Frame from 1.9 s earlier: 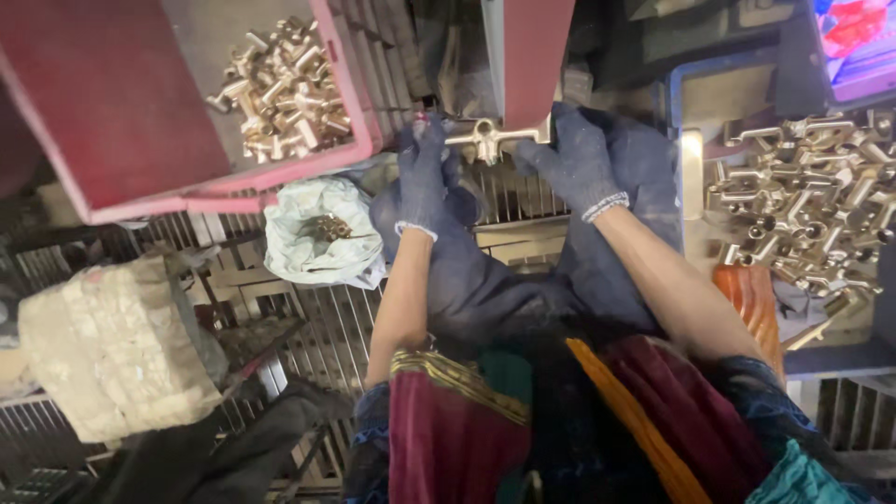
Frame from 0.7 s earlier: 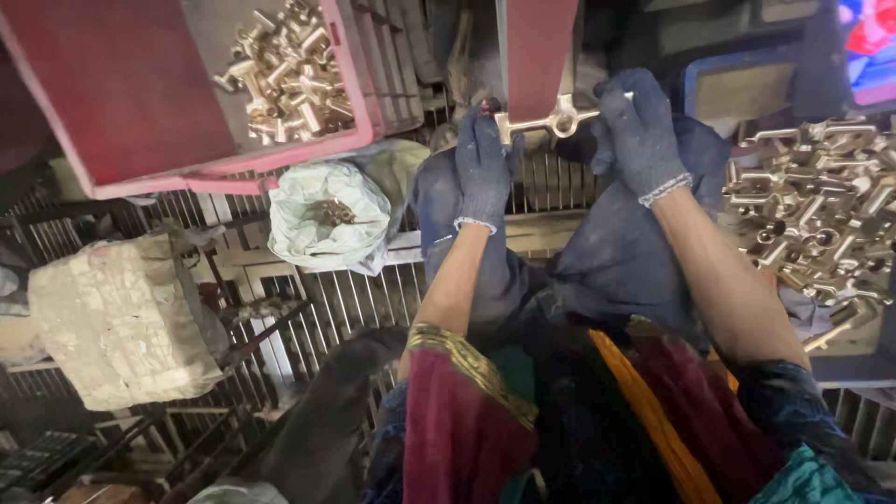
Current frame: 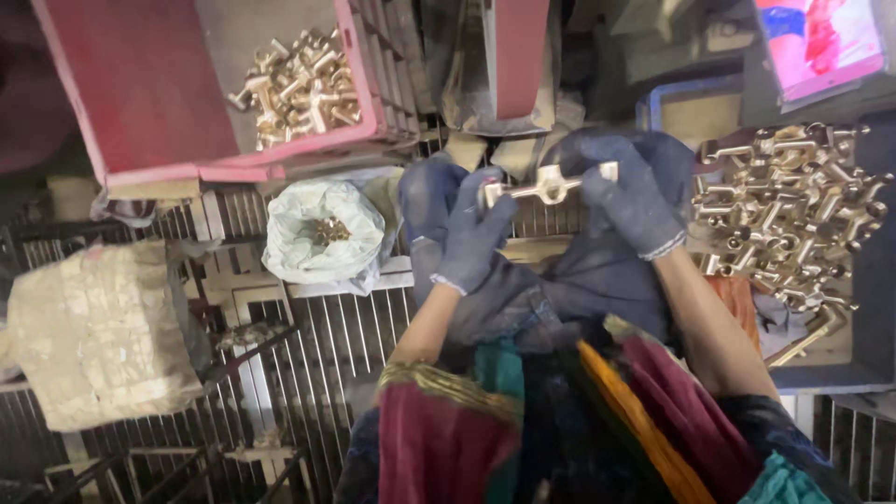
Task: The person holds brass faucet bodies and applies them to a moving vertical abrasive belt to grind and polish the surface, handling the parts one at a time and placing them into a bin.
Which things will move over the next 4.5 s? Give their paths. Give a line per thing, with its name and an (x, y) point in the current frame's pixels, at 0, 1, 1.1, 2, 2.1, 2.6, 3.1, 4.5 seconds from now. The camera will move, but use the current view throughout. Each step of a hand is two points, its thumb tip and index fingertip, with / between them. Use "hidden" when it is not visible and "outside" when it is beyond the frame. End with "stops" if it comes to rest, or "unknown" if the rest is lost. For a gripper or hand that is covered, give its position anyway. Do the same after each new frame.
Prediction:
brass faucet body: (552, 186) (484, 151) (514, 191) (517, 243) (536, 213) (547, 113) (557, 137) (542, 189)
small red and white rag: (490, 183) hidden hidden (449, 227) (463, 194) hidden hidden (473, 183)
left hand: (509, 206)/(500, 181) (416, 163)/(423, 159) (416, 233)/(413, 218) (453, 242)/(461, 228) (464, 213)/(468, 192) (499, 123)/(492, 123) (490, 143)/(498, 144) (468, 189)/(475, 173)
right hand: (592, 182)/(591, 154) (525, 170)/(515, 151) (543, 173)/(530, 165) (548, 234)/(544, 218) (579, 217)/(584, 199) (579, 104)/(583, 100) (588, 127)/(591, 129) (581, 193)/(586, 164)

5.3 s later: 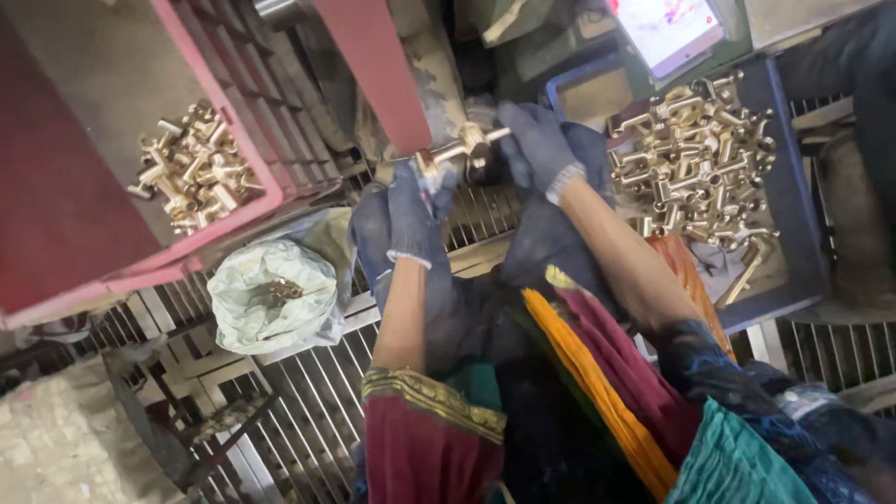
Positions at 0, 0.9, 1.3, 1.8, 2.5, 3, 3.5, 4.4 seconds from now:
brass faucet body: (472, 143) (386, 180) (470, 228) (480, 221) (491, 272) (477, 303) (502, 279) (545, 283)
small red and white rag: (431, 171) (416, 227) (409, 253) (379, 230) (428, 194) (371, 262) (375, 259) (446, 274)
left hand: (405, 167)/(417, 162) (346, 178)/(353, 187) (392, 246)/(387, 235) (405, 264)/(376, 241) (437, 216)/(427, 198) (379, 266)/(363, 245) (383, 265)/(371, 244) (456, 303)/(459, 276)
right hand: (505, 111)/(501, 130) (409, 165)/(410, 162) (504, 215)/(506, 188) (522, 207)/(512, 226) (493, 282)/(467, 245) (472, 327)/(452, 279) (513, 290)/(488, 271) (526, 310)/(527, 289)

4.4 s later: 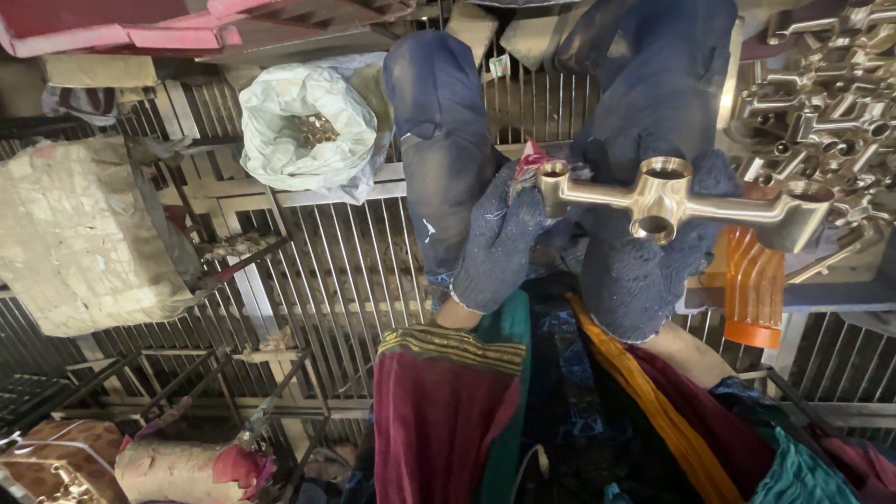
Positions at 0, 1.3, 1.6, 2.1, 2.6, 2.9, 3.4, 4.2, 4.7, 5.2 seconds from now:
brass faucet body: (659, 200) outside outside (582, 8) outside (560, 1) (555, 11) (583, 87) outside outside
small red and white rag: (529, 162) outside outside hidden hidden hidden hidden hidden hidden outside
left hand: (534, 201)/(543, 168) outside outside (490, 18)/outside outside outside outside (484, 94)/(488, 64) outside outside
right hand: (625, 228)/(631, 202) outside outside (625, 7)/outside outside outside outside (617, 91)/(637, 57) outside outside

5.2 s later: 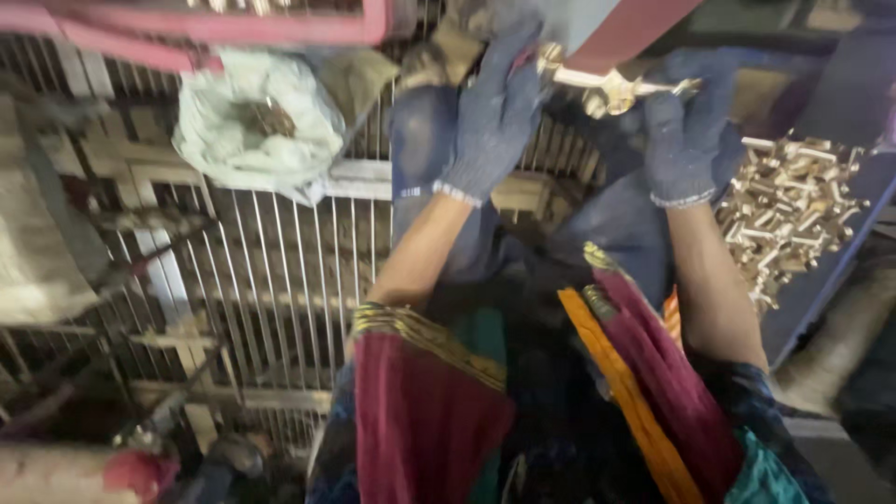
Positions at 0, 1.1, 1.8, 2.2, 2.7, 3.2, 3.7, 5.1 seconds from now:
brass faucet body: (613, 91) (532, 279) (629, 78) (592, 80) (622, 76) (603, 101) (635, 115) (359, 125)
small red and white rag: (526, 57) (469, 225) (542, 44) (537, 39) (547, 25) (555, 50) (563, 75) hidden
left hand: (525, 69)/(529, 41) (487, 266)/(480, 239) (547, 78)/(527, 24) (528, 39)/(539, 35) (548, 64)/(530, 15) (546, 83)/(543, 81) (547, 120)/(539, 64) (363, 114)/(309, 86)
right hand: (660, 93)/(683, 72) (553, 264)/(525, 263) (658, 87)/(690, 71) (644, 63)/(648, 47) (657, 76)/(678, 67) (652, 87)/(641, 99) (658, 129)/(680, 106) (514, 278)/(513, 224)

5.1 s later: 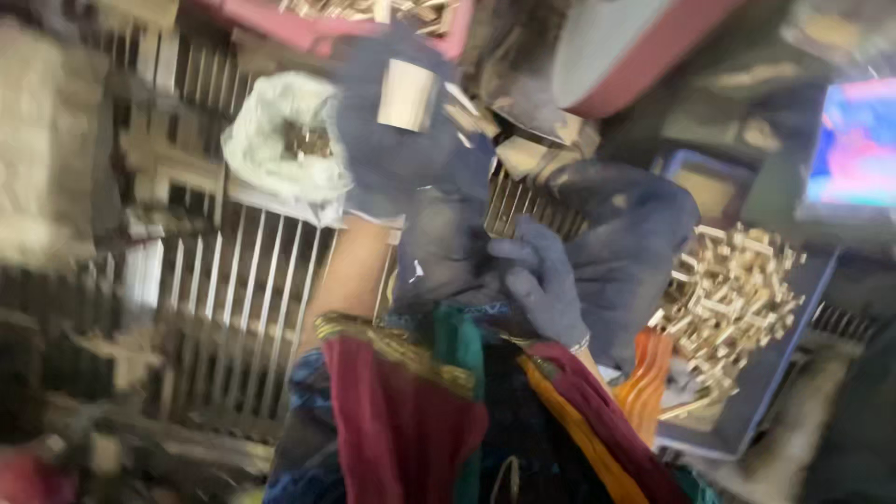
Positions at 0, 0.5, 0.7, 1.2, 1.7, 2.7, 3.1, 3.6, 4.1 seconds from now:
brass faucet body: hidden hidden hidden (831, 360) (637, 241) (599, 200) (565, 131) (544, 131) (591, 223)
small red and white rag: hidden hidden outside (438, 201) (566, 187) (533, 159) (513, 100) (525, 142) (537, 184)
left hand: (436, 94)/(404, 62) (362, 20)/outside outside (456, 215)/(448, 187) (563, 212)/(572, 181) (534, 183)/(537, 173) (523, 121)/(524, 96) (499, 109)/(501, 116) (538, 200)/(545, 186)
right hand: (516, 276)/(522, 231) (712, 298)/(741, 281) (717, 303)/(722, 289) (813, 348)/(828, 341) (670, 268)/(704, 241) (630, 203)/(632, 198) (596, 159)/(631, 129) (579, 151)/(583, 140) (639, 218)/(636, 210)

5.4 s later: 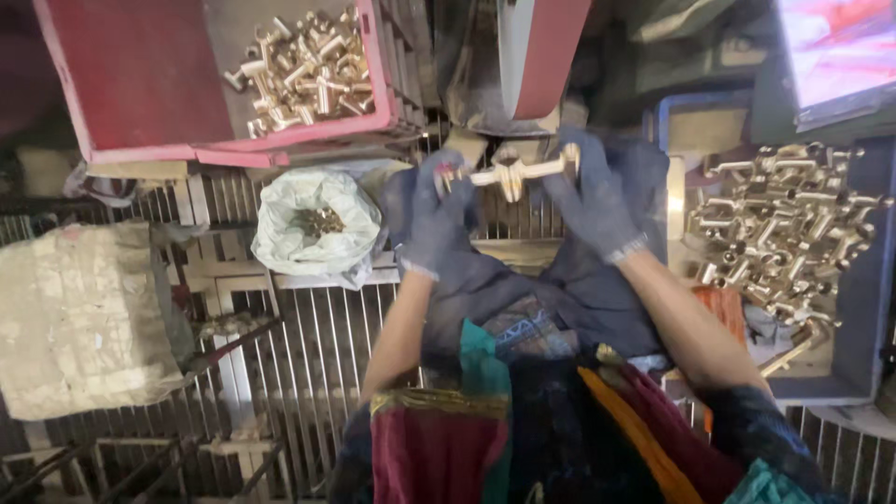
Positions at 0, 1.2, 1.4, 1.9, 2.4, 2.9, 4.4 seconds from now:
brass faucet body: (510, 172) (515, 294) (525, 259) (557, 138) (547, 161) (488, 145) (510, 181)
small red and white rag: (447, 174) (457, 251) (457, 243) (485, 124) (485, 147) (431, 134) (457, 168)
left hand: (467, 179)/(460, 158) (486, 296)/(467, 260) (519, 303)/(478, 246) (485, 132)/(498, 133) (493, 164)/(489, 151) (450, 135)/(447, 139) (479, 177)/(462, 143)
right hand: (551, 174)/(572, 129) (534, 309)/(506, 263) (573, 259)/(569, 243) (588, 132)/(591, 125) (580, 165)/(583, 139) (517, 146)/(522, 128) (551, 172)/(556, 138)

